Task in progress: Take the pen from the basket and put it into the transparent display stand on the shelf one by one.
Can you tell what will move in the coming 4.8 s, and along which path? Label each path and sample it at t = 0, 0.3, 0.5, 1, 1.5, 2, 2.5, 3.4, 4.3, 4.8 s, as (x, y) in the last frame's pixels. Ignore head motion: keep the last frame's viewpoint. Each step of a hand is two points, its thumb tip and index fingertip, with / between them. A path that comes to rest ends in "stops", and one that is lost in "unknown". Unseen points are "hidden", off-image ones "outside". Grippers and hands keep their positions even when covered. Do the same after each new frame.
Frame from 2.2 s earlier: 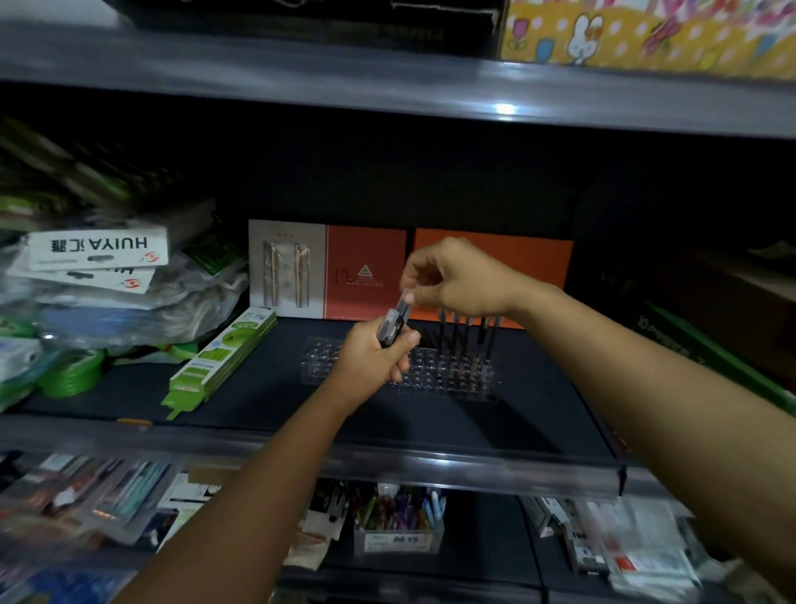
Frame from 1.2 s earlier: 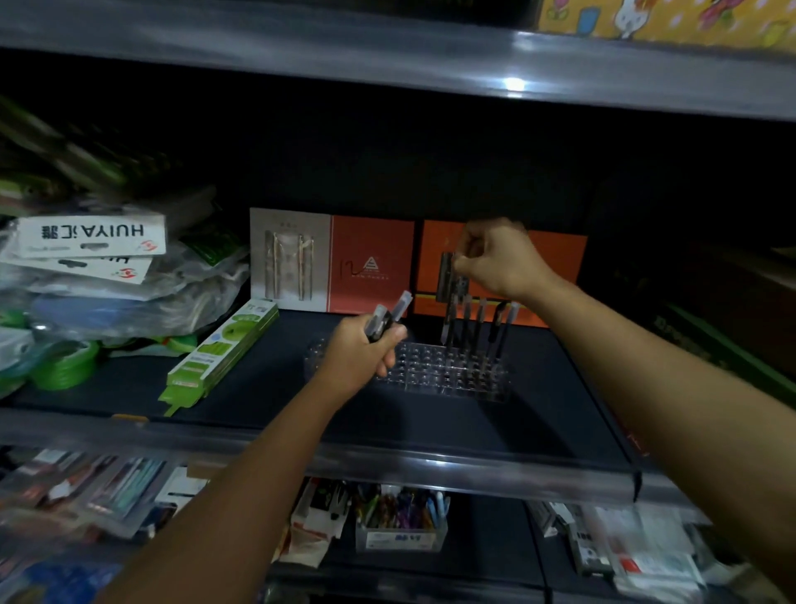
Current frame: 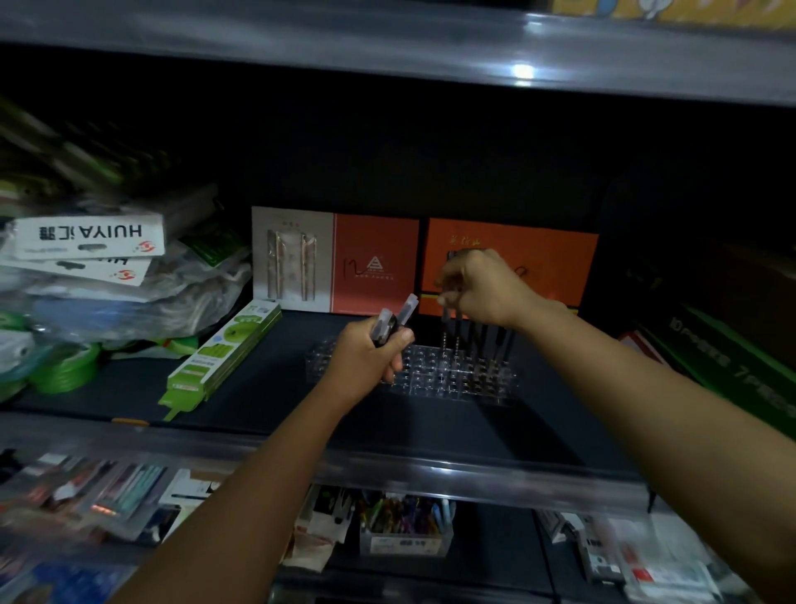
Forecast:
first bunch of black pens: (384, 328) (385, 325) (383, 319) (367, 316) (369, 314) (370, 315) (371, 319) (376, 321) (345, 316) (347, 312)
black pen with clear cap: hidden (405, 316) (404, 307) (432, 258) (443, 309) (437, 314) (437, 326) hidden hidden hidden
black pen with clear cap: hidden hidden hidden hidden hidden hidden hidden hidden (389, 277) (425, 309)
left hand: (406, 332)/(406, 344) (408, 327)/(406, 340) (409, 323)/(409, 332) (390, 317)/(394, 325) (394, 314)/(398, 329) (394, 316)/(398, 331) (395, 319)/(399, 335) (407, 325)/(400, 343) (360, 313)/(371, 313) (360, 311)/(370, 318)
right hand: (440, 299)/(438, 288) (410, 302)/(410, 298) (412, 280)/(410, 285) (460, 198)/(452, 197) (453, 269)/(440, 270) (453, 274)/(441, 276) (437, 289)/(437, 290) (385, 311)/(374, 291) (424, 232)/(430, 230) (438, 268)/(441, 271)

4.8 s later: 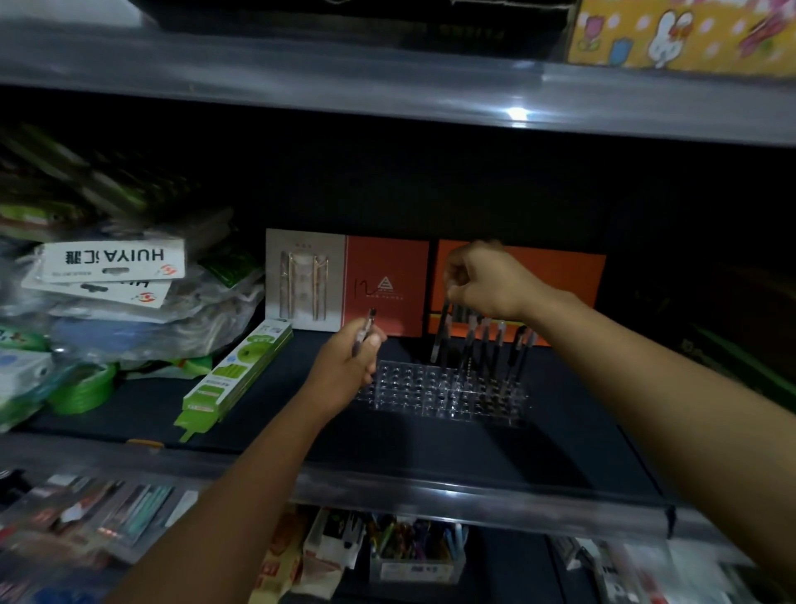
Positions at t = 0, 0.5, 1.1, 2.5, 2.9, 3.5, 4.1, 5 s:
black gel pen: hidden hidden hidden (418, 296) (432, 321) (423, 336) (421, 347) hidden
black pen with clear barrel: hidden hidden hidden (369, 344) (367, 340) (366, 342) (367, 344) (373, 328)
right hand: (453, 291)/(455, 294) (450, 304)/(449, 310) (441, 314)/(447, 319) (442, 240)/(450, 247) (435, 269)/(450, 276) (417, 293)/(430, 297) (417, 321)/(426, 322) (372, 316)/(377, 314)

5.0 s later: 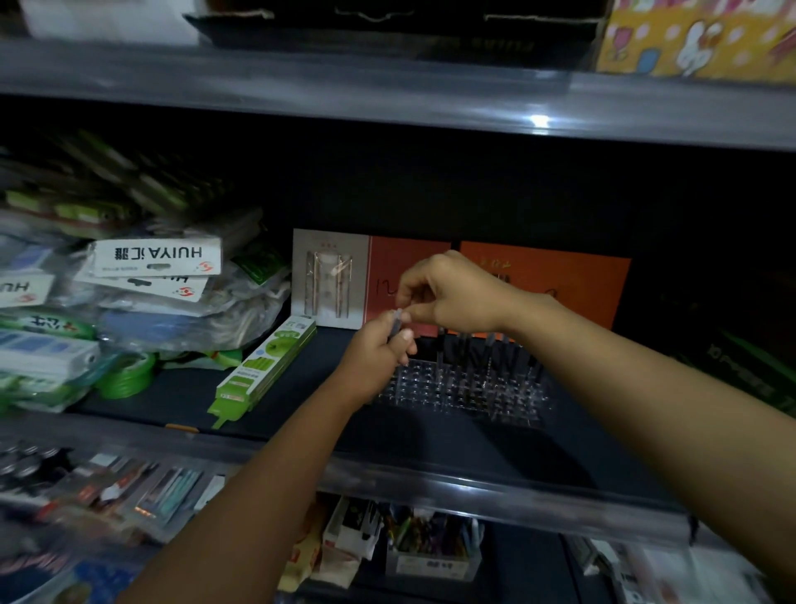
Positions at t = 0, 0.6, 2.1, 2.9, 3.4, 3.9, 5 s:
black pen with clear barrel: (397, 325) (409, 307) (431, 337) (434, 336) (431, 344) hidden hidden
left hand: (408, 330)/(418, 329) (401, 351)/(405, 348) (389, 352)/(396, 353) (393, 351)/(402, 353) (391, 351)/(400, 353) (352, 342)/(361, 346) outside
right hand: (397, 314)/(401, 312) (425, 270)/(433, 265) (432, 308)/(436, 310) (434, 307)/(441, 311) (427, 319)/(438, 318) (395, 316)/(394, 311) outside

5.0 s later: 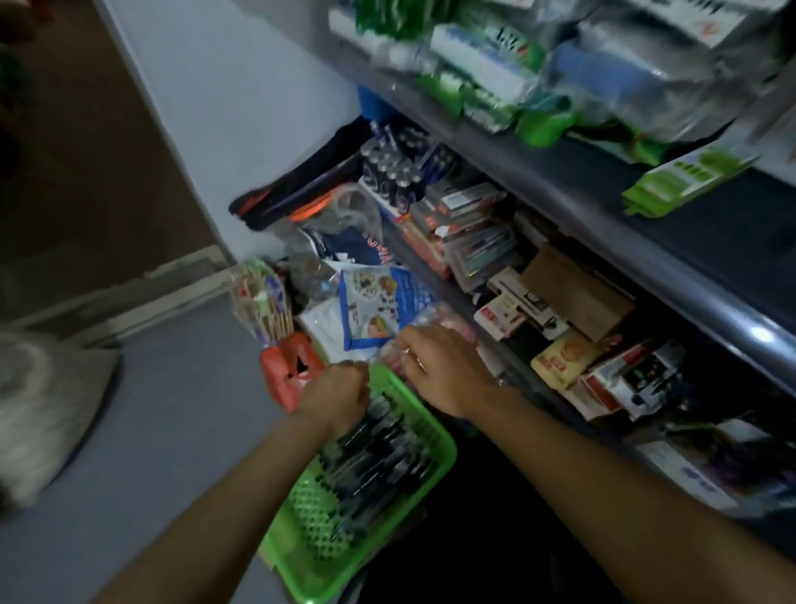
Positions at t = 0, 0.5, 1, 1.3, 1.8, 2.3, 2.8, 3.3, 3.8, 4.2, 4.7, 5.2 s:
second bunch of black pens: hidden hidden hidden hidden hidden (392, 376) (601, 259) outside outside outside outside outside
left hand: (362, 386)/(359, 381) (347, 430)/(344, 415) (358, 440)/(343, 423) (351, 447)/(338, 427) (361, 443)/(349, 430) (387, 400)/(377, 398) (593, 299)/(582, 302) outside outside outside outside outside
right hand: (408, 349)/(404, 339) (402, 382)/(397, 376) (403, 392)/(400, 390) (406, 397)/(402, 397) (410, 394)/(405, 394) (434, 355)/(428, 347) (723, 243)/(719, 226) outside outside outside outside outside

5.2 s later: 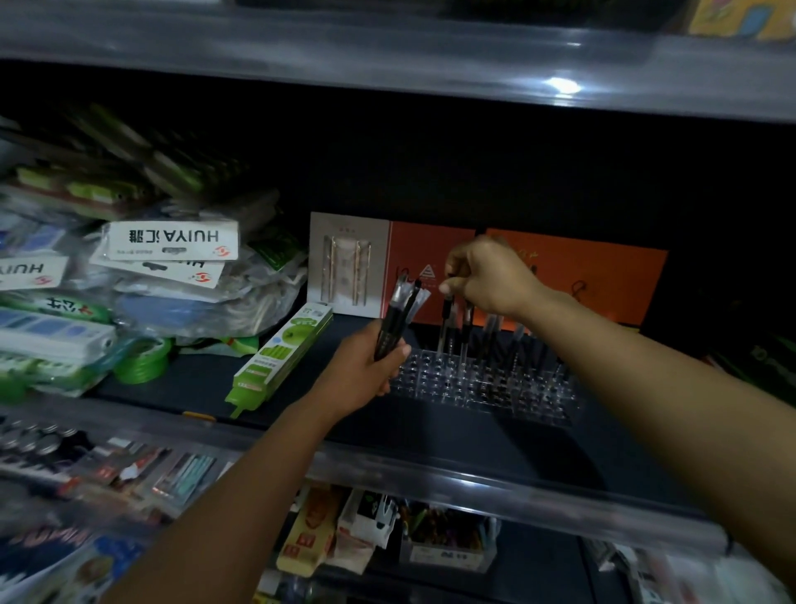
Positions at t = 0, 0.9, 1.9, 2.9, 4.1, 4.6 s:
black gel pen: hidden hidden hidden (456, 301) (431, 330) (430, 330)
left hand: (405, 347)/(401, 348) (410, 350)/(408, 351) (410, 356)/(406, 357) (394, 358)/(392, 364) stops
right hand: (439, 288)/(451, 287) (443, 304)/(450, 298) (441, 309)/(439, 300) (473, 252)/(484, 254) (430, 300)/(445, 301) (432, 311)/(433, 303)

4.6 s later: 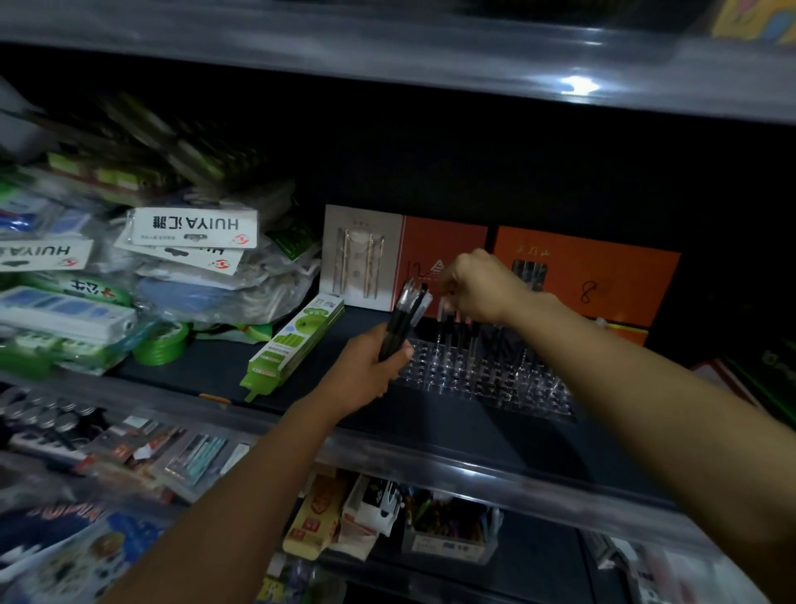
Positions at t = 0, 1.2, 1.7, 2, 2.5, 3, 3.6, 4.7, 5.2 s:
second bunch of black pens: (403, 319) (371, 324) (385, 316) stops
black gel pen: hidden (436, 300) (434, 308) (435, 308) (434, 308) (432, 307) (434, 305) (429, 317) (430, 319)
left hand: (408, 349)/(406, 353) (376, 347)/(366, 352) (391, 340)/(378, 346) (393, 341)/(383, 347) stops
right hand: (444, 305)/(445, 297) (465, 251)/(460, 251) (447, 268)/(442, 267) (449, 268)/(444, 268) (452, 267)/(442, 273) (445, 265)/(441, 269) (450, 259)/(442, 264) (443, 294)/(433, 298) (429, 289)/(421, 287)

